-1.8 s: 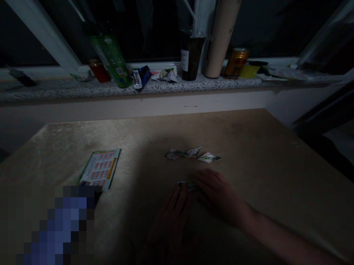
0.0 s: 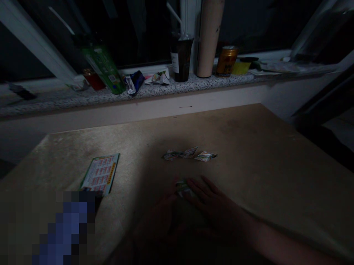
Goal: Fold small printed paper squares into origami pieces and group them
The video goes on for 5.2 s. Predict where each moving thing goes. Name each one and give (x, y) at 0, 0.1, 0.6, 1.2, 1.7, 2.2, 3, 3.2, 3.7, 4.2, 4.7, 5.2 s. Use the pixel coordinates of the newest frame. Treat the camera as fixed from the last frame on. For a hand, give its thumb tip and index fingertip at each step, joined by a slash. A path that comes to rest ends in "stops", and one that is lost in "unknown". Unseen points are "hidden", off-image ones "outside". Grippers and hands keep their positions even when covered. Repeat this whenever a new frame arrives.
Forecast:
left hand: (182, 221)/(181, 197) (178, 217)/(178, 196) (176, 202)/(177, 196) (172, 216)/(178, 200) (183, 225)/(183, 195) (186, 233)/(183, 196) (183, 228)/(184, 200) (184, 229)/(184, 201) (183, 228)/(184, 202) (186, 232)/(185, 200) (182, 234)/(182, 204) (186, 235)/(187, 202)

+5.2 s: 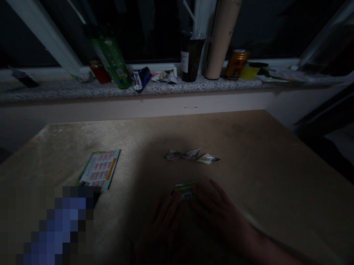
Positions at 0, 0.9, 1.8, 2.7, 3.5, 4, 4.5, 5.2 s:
small green and white printed paper square: (185, 191) (186, 193) (184, 192) (186, 190) (184, 186) (184, 187) (182, 187) (180, 184)
left hand: (184, 239)/(187, 204) (179, 212)/(178, 185) (177, 203)/(185, 192) (177, 202)/(183, 193) (183, 228)/(188, 196) (183, 231)/(188, 197) stops
right hand: (197, 218)/(189, 203) (202, 206)/(193, 201) (196, 206)/(187, 185) (198, 202)/(192, 188) (201, 202)/(190, 193) (201, 201)/(191, 194) (195, 195)/(187, 189) (186, 179)/(190, 179)

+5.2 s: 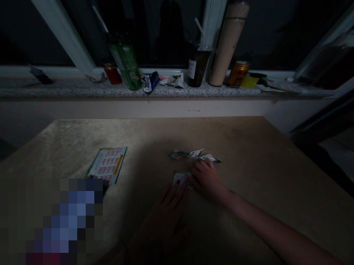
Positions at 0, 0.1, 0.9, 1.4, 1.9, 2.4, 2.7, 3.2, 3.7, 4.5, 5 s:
left hand: (187, 227)/(191, 191) (188, 227)/(192, 192) (188, 228)/(191, 192) (191, 225)/(191, 191) (190, 230)/(193, 191) (193, 232)/(192, 191) stops
right hand: (189, 177)/(193, 177) (188, 177)/(193, 177) (192, 177)/(193, 178) (192, 177)/(194, 177) (192, 178)/(193, 177) (195, 191)/(190, 182) (196, 208)/(190, 187) (198, 206)/(189, 189) (199, 204)/(192, 187) (207, 192)/(198, 183) (208, 190)/(198, 182)

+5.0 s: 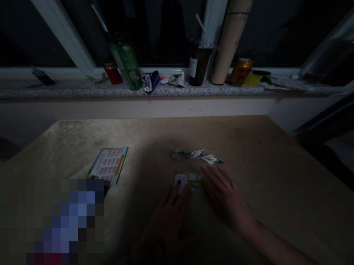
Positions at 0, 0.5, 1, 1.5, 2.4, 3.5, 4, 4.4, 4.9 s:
small green and white printed paper square: (187, 182) (187, 182) (186, 182) (187, 183) (190, 201) (196, 199) (195, 199) (195, 199) (191, 194)
left hand: (195, 234)/(194, 192) (196, 233)/(193, 192) (192, 232)/(192, 193) (189, 220)/(191, 192) (184, 213)/(193, 208) (189, 220)/(197, 203) (192, 218)/(198, 201) (190, 216)/(196, 200) (184, 204)/(185, 198)
right hand: (209, 191)/(200, 183) (205, 193)/(196, 182) (204, 194)/(196, 182) (202, 197)/(194, 188) (203, 211)/(196, 202) (200, 194)/(204, 202) (199, 221)/(195, 197) (197, 215)/(194, 200) (199, 212)/(196, 203)

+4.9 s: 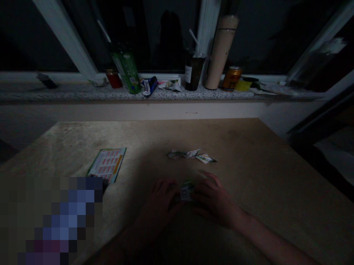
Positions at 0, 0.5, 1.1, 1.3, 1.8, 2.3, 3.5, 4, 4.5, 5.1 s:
small green and white printed paper square: (186, 191) (183, 189) stops
left hand: (180, 201)/(181, 195) (178, 192)/(178, 192) (198, 235)/(195, 200) (197, 240)/(189, 199) (194, 234)/(186, 199) (190, 232)/(185, 194) (193, 233)/(185, 197) (189, 235)/(179, 196) (188, 240)/(178, 199) (188, 245)/(180, 200)
right hand: (194, 208)/(191, 200) (187, 185)/(190, 189) (184, 182)/(184, 183) (183, 182)/(184, 182) (183, 182)/(183, 181) (183, 182)/(183, 181) (193, 208)/(190, 195) (190, 211)/(184, 195) (187, 215)/(180, 195) (188, 213)/(180, 195)

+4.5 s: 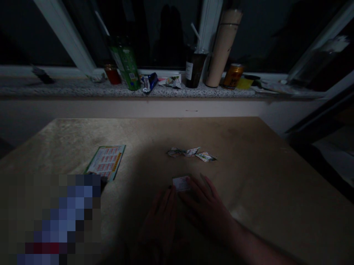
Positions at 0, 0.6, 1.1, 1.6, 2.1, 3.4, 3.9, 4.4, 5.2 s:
left hand: (188, 237)/(177, 196) (187, 241)/(180, 197) (186, 243)/(178, 195) (185, 239)/(179, 195) (185, 219)/(175, 185) (176, 200)/(185, 187) (178, 200)/(180, 182) (180, 202)/(184, 181) (181, 222)/(187, 191)
right hand: (186, 212)/(180, 193) (188, 211)/(179, 193) (193, 203)/(187, 191) (195, 199)/(191, 191) (193, 202)/(187, 192) (196, 201)/(188, 191) (192, 210)/(184, 197) (194, 211)/(186, 199) (201, 201)/(197, 199)

